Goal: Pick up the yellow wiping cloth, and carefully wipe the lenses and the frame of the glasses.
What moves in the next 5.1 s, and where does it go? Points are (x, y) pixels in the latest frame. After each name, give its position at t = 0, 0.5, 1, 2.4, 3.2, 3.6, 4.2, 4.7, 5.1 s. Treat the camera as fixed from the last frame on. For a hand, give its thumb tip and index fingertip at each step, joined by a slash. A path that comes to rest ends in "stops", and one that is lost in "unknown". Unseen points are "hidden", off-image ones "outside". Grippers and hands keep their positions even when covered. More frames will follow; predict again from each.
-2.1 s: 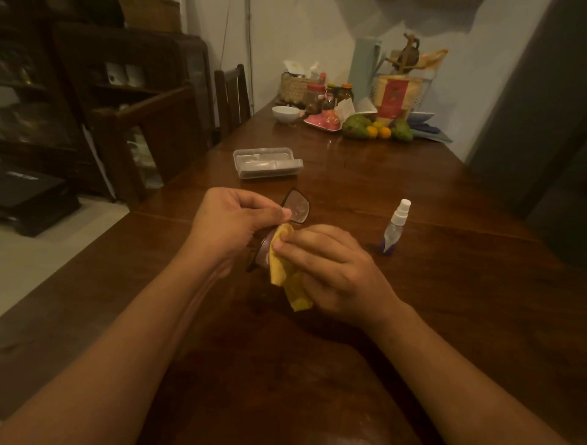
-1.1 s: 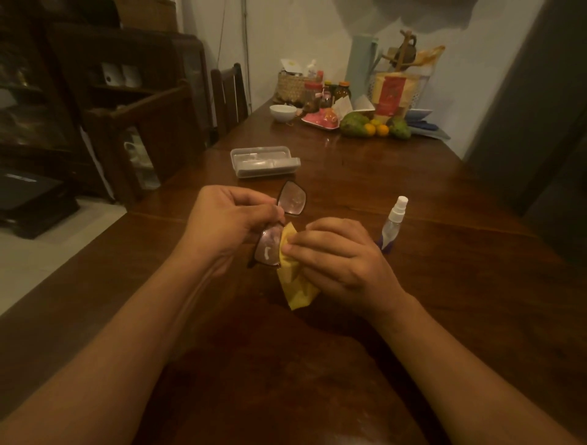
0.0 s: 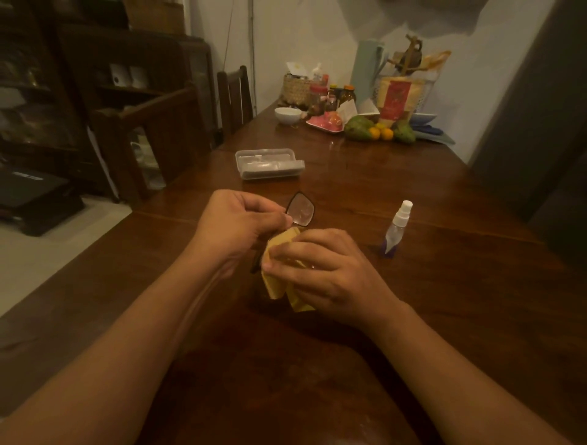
dark-framed eyeglasses: (288, 226) (299, 244) (296, 243) (291, 242) (294, 236) (291, 230) (284, 229) stops
yellow wiping cloth: (280, 271) (334, 232) (319, 250) (317, 233) (351, 249) (316, 303) (286, 251) (305, 290) (309, 299)
left hand: (291, 221)/(289, 214) (304, 237)/(303, 226) (300, 233)/(300, 226) (297, 232)/(299, 223) (294, 228)/(293, 219) (291, 227)/(293, 219) (286, 222)/(285, 214) (290, 224)/(289, 217) (289, 225)/(289, 218)
right hand: (287, 276)/(270, 252) (345, 221)/(339, 196) (322, 235)/(312, 208) (327, 242)/(307, 217) (354, 219)/(355, 199) (291, 259)/(281, 239) (293, 280)/(268, 260) (300, 266)/(275, 243) (299, 270)/(277, 251)

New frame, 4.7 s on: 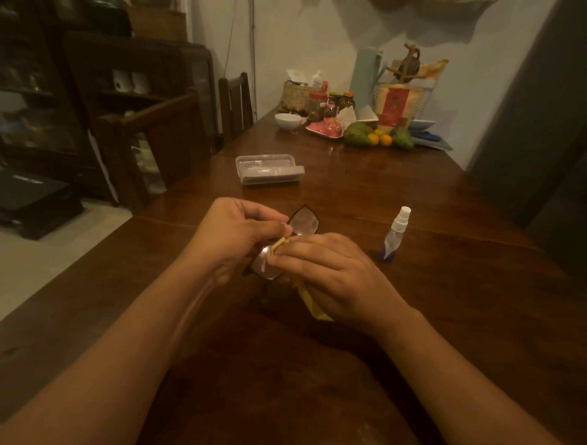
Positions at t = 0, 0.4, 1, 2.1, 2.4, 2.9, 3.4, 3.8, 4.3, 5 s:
dark-framed eyeglasses: (288, 237) (285, 238) (273, 262) (282, 220) (241, 229) (257, 235) (299, 238) (285, 231) (285, 233) (293, 235)
yellow wiping cloth: (305, 295) (309, 304) (343, 281) (362, 254) (339, 262) (322, 262) (323, 295) (288, 245) (287, 245) (303, 247)
left hand: (290, 230)/(289, 223) (289, 230)/(289, 224) (275, 255)/(285, 254) (279, 213)/(287, 196) (243, 189)/(257, 180) (235, 210)/(246, 204) (293, 224)/(302, 213) (282, 214)/(292, 206) (279, 216)/(292, 206) (284, 216)/(297, 209)
right hand: (299, 271)/(275, 248) (299, 275)/(276, 256) (339, 245)/(323, 230) (366, 215)/(359, 200) (336, 234)/(329, 222) (320, 241)/(316, 225) (304, 253)/(295, 238) (305, 258)/(289, 227) (304, 260)/(288, 228) (314, 261)/(298, 238)

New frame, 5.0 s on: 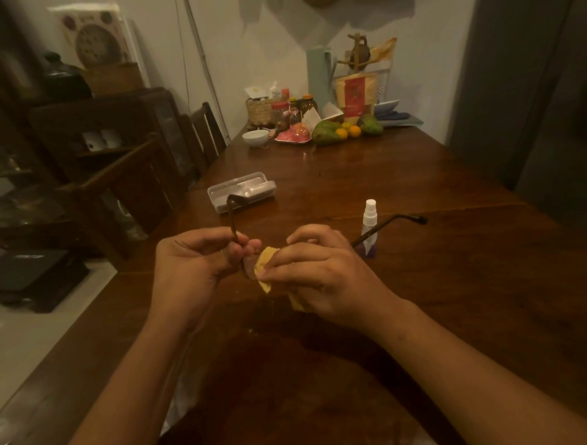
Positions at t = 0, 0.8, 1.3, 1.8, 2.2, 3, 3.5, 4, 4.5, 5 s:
dark-framed eyeglasses: (252, 262) (249, 260) (252, 259) (274, 226) (292, 228) (297, 236) (294, 225) (298, 230) (296, 231) (294, 237)
yellow wiping cloth: (271, 269) (274, 269) (286, 283) (275, 286) (259, 297) (276, 302) (280, 291) (285, 285) (285, 286) (286, 296)
left hand: (239, 246)/(248, 237) (239, 245)/(245, 234) (237, 238)/(246, 229) (221, 232)/(222, 219) (239, 234)/(237, 228) (208, 257)/(216, 256) (238, 241)/(242, 231) (239, 246)/(239, 224) (238, 246)/(237, 220) (247, 245)/(260, 234)
right hand: (285, 280)/(263, 261) (285, 278)/(264, 258) (287, 279)/(267, 259) (281, 253)/(266, 249) (285, 247)/(253, 241) (282, 260)/(262, 245) (288, 244)/(264, 238) (292, 257)/(282, 233) (287, 253)/(270, 237) unknown

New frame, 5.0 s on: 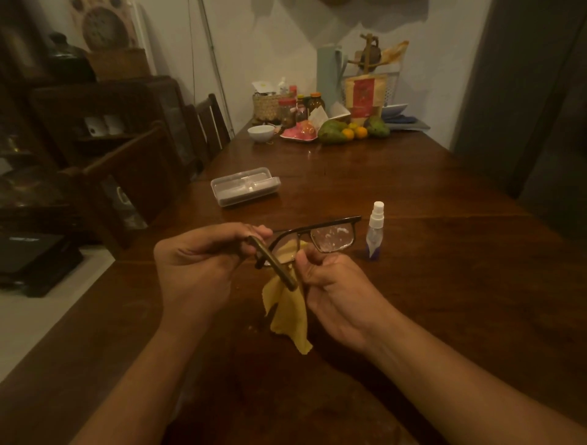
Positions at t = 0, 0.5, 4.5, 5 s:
dark-framed eyeglasses: (305, 235) (296, 230) (287, 239) (288, 245)
yellow wiping cloth: (290, 294) (290, 305) (327, 279) (326, 282)
left hand: (255, 240)/(271, 229) (243, 235)/(266, 229) unknown

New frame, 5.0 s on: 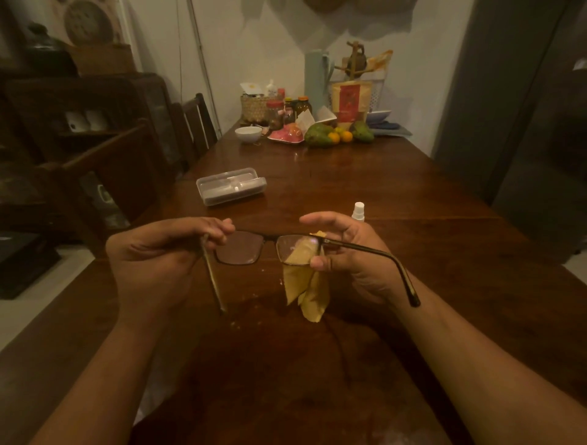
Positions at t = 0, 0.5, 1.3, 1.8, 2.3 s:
dark-framed eyeglasses: (271, 242) (239, 233) (256, 234) (249, 235) (255, 232)
yellow wiping cloth: (307, 279) (301, 295) (269, 249) (271, 255) (272, 255)
right hand: (308, 267)/(302, 221) (291, 274)/(281, 269) (276, 258)/(272, 235) (282, 269)/(268, 234) (283, 259)/(275, 229)

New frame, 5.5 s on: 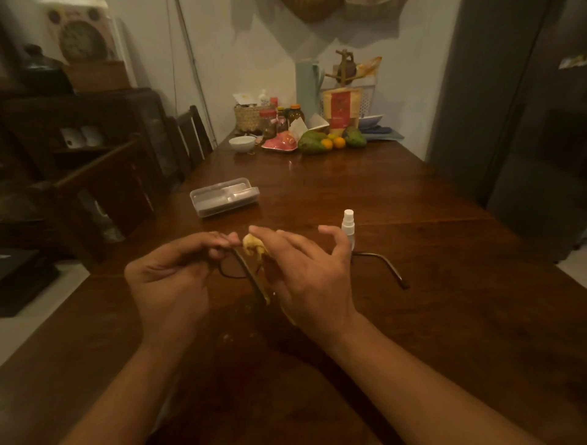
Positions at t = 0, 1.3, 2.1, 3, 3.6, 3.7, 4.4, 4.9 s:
yellow wiping cloth: (255, 248) (237, 286) (250, 274) (248, 275) (258, 293) (258, 294) (261, 278) (266, 319)
left hand: (220, 252)/(225, 242) (222, 249)/(228, 233) (226, 245)/(229, 233) stops
right hand: (262, 257)/(260, 223) (254, 277)/(243, 267) (260, 271)/(255, 256) (261, 274)/(249, 251) (242, 280)/(243, 266) (250, 275)/(250, 264) (246, 279)/(233, 257) (249, 281)/(238, 262)

